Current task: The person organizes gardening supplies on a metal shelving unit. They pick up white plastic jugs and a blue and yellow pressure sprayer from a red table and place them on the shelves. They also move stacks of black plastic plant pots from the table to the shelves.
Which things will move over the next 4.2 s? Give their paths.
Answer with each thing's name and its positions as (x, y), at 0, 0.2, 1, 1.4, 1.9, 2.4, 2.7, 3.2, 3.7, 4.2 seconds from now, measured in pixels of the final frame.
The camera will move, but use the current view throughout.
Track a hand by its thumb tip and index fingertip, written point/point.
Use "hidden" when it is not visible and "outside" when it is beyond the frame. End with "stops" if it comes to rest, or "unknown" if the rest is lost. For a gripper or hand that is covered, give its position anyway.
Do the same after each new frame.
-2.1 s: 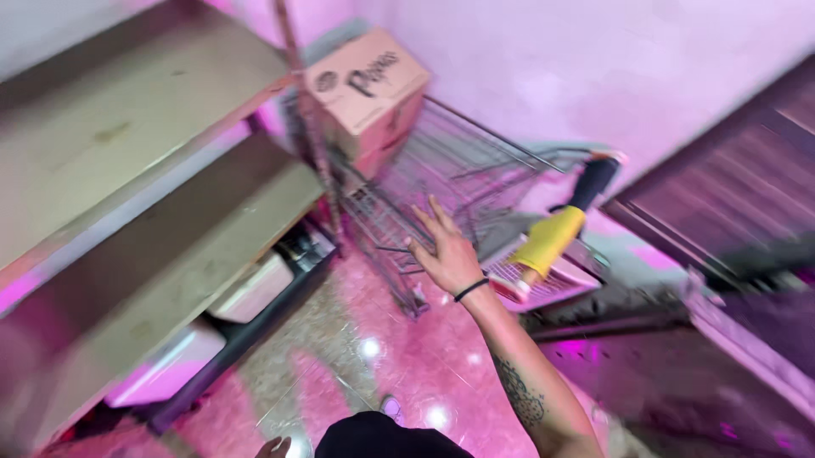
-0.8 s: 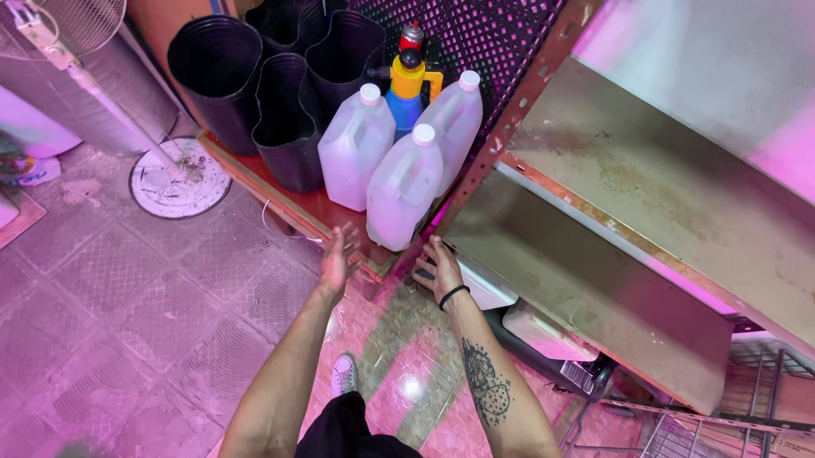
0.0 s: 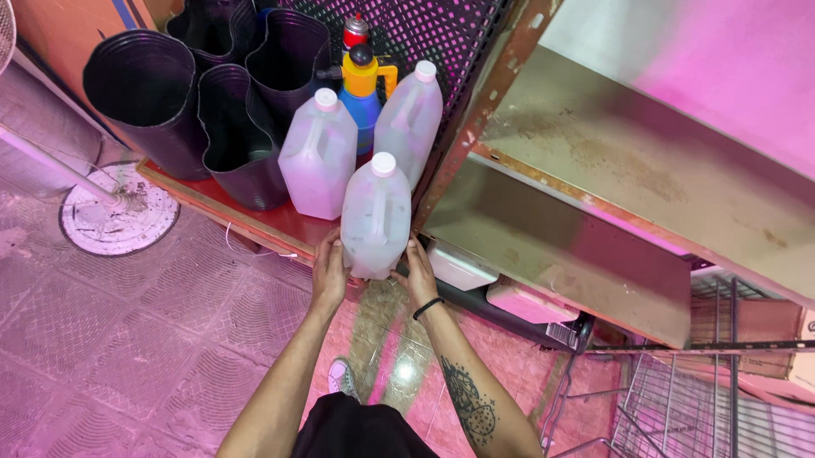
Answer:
white plastic jug: (376, 219) (389, 262) (483, 294) (494, 248) (502, 220) (496, 211) stops
white plastic jug: (318, 156) (318, 156) (318, 156) (318, 156) (318, 156) (318, 156) (318, 156) (318, 156) (326, 158) (332, 180)
left hand: (337, 240)/(339, 227) (353, 293)/(352, 274) (447, 305)/(446, 288) (467, 256)/(460, 244) (483, 214)/(472, 208) (447, 244)/(446, 246) (337, 252)/(346, 243) (260, 219)/(269, 204) (283, 179)/(286, 169) (296, 202)/(297, 189)
right hand: (411, 238)/(410, 229) (428, 288)/(426, 275) (515, 332)/(510, 316) (521, 277)/(516, 269) (531, 232)/(528, 228) (508, 269)/(503, 262) (462, 288)/(454, 277) (381, 239)/(376, 229) (363, 174)/(362, 174) (368, 191)/(368, 186)

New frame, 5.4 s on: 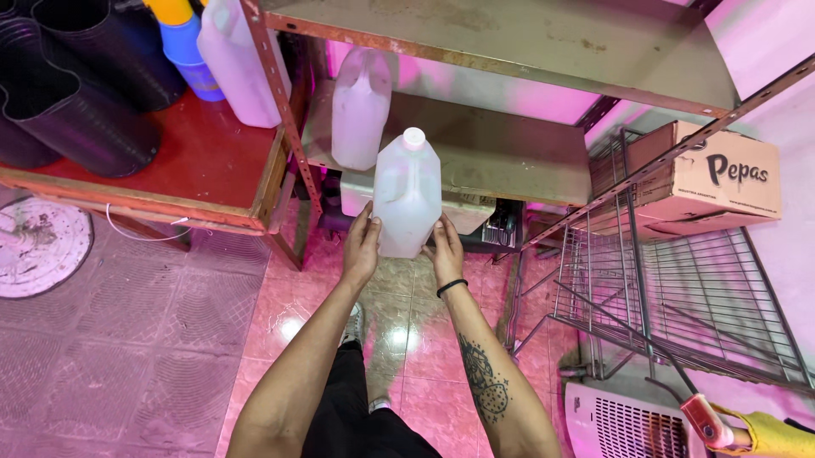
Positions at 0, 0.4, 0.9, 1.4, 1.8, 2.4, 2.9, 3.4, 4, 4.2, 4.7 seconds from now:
white plastic jug: (407, 195) (432, 163) (439, 130) (441, 126) (430, 123) stops
white plastic jug: (239, 64) (239, 64) (239, 64) (239, 64) (239, 64) (239, 64) (239, 64) (251, 52) (238, 133) (289, 180) (442, 241)
left hand: (376, 218)/(371, 200) (405, 179)/(400, 166) (417, 139)/(412, 127) (420, 142)/(412, 136) (304, 203)/(302, 200) (96, 241)/(108, 238) (182, 106)/(188, 103) (208, 60)/(217, 57) (206, 161)/(201, 147) (260, 209)/(253, 192) (417, 263)/(408, 244)
right hand: (437, 221)/(441, 210) (458, 186)/(459, 181) (464, 146)/(467, 147) (463, 150)/(465, 152) (399, 190)/(401, 186) (252, 190)/(251, 184) (252, 90)/(276, 88) (256, 64)/(280, 67) (267, 149)/(279, 137) (319, 197)/(328, 181) (469, 269)/(476, 251)

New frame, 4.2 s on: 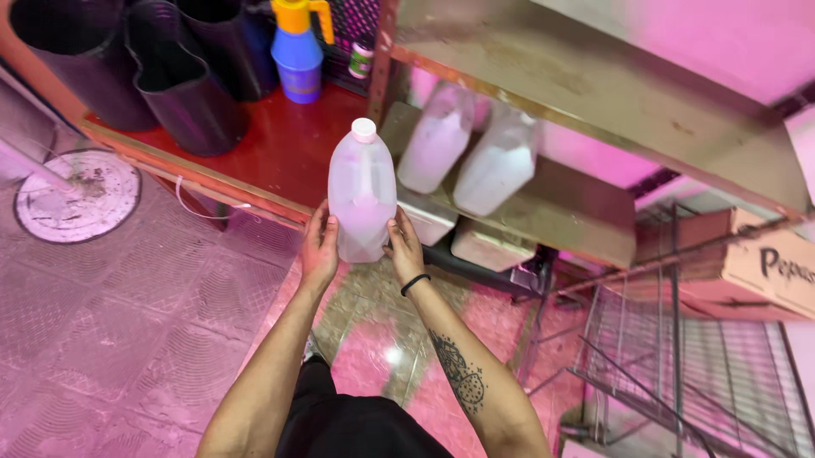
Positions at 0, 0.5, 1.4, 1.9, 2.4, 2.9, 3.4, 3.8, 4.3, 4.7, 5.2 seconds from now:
white plastic jug: (362, 193) (494, 282) (589, 233) (586, 208) (581, 206) (576, 197) stops
left hand: (332, 216)/(327, 198) (466, 299)/(460, 277) (562, 243)/(555, 224) (566, 207)/(557, 195) (559, 214)/(551, 202) (457, 259)/(454, 248) (330, 277)/(329, 264) (295, 224)/(296, 216) (276, 98)/(274, 95) (280, 64)/(273, 64) (281, 59)/(275, 60)
right hand: (390, 217)/(398, 202) (517, 315)/(523, 298) (606, 261)/(608, 253) (602, 226)/(605, 222) (593, 232)/(598, 228) (533, 280)/(530, 266) (439, 292)/(431, 275) (384, 234)/(378, 221) (321, 110)/(321, 110) (316, 57)/(325, 69) (313, 43)/(323, 57)

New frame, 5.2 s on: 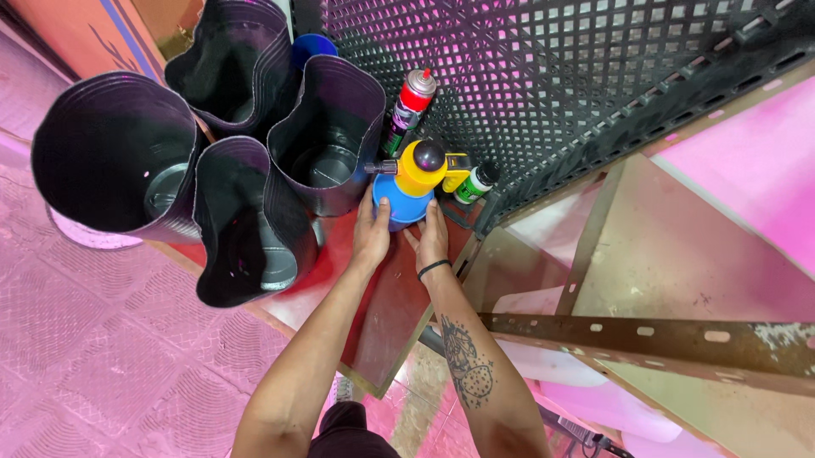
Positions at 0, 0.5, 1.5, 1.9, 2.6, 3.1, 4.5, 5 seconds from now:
blue and yellow pressure sprayer: (410, 187) (396, 274) outside outside outside outside outside outside
left hand: (386, 198)/(375, 183) (367, 292)/(352, 268) outside outside outside outside outside outside/(282, 452)
right hand: (434, 196)/(435, 193) (422, 297)/(425, 277) outside outside outside outside outside outside

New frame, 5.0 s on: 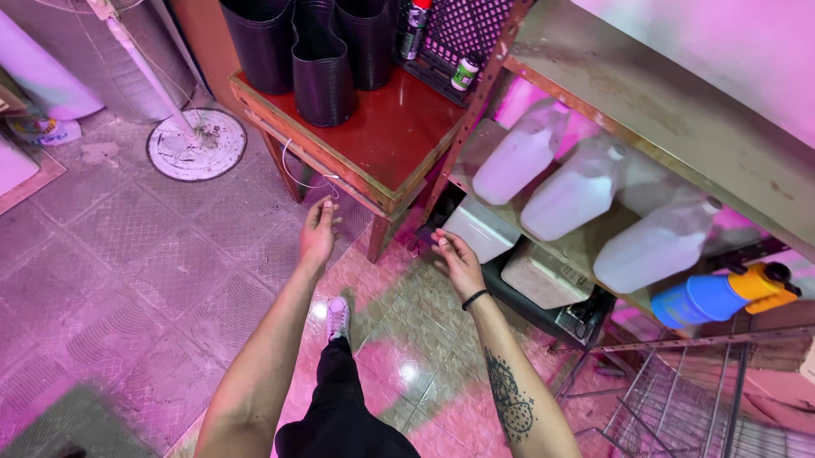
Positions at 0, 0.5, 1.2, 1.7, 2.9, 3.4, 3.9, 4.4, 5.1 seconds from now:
squashed stack of black plant pots: (322, 64) (322, 64) (328, 62) (340, 67) (678, 45) (659, 12) outside (643, 5) (643, 5)
left hand: (328, 201)/(331, 196) (291, 118)/(292, 120) (297, 88)/(300, 85) (303, 106)/(307, 95) (586, 83)/(601, 43) (603, 45)/outside (605, 19)/outside (496, 105)/(499, 74) (303, 136)/(299, 125)
right hand: (441, 237)/(437, 227) (379, 131)/(378, 130) (360, 84)/(362, 94) (374, 114)/(383, 109) (665, 129)/(696, 106) (647, 85)/(679, 67) (648, 61)/(673, 44) (565, 141)/(578, 120) (395, 153)/(395, 142)

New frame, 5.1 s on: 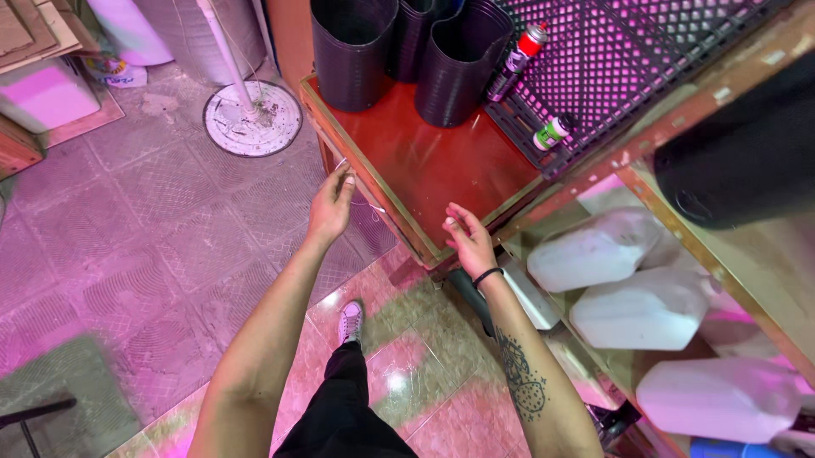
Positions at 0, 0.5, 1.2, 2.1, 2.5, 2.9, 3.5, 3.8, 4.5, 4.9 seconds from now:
round stack of black plant pots: (353, 48) (353, 48) (355, 47) (486, 160) (761, 264) outside outside outside outside outside
left hand: (351, 180)/(351, 163) (318, 92)/(315, 85) (308, 65)/(312, 59) (439, 253)/(424, 184) (643, 359)/(657, 274) outside outside outside (556, 304)/(551, 262) (437, 218)/(429, 194)
right hand: (447, 219)/(449, 203) (399, 124)/(400, 118) (389, 82)/(390, 86) (509, 261)/(539, 221) (713, 385)/(766, 358) outside outside outside (606, 351)/(624, 324) (504, 267)/(511, 244)

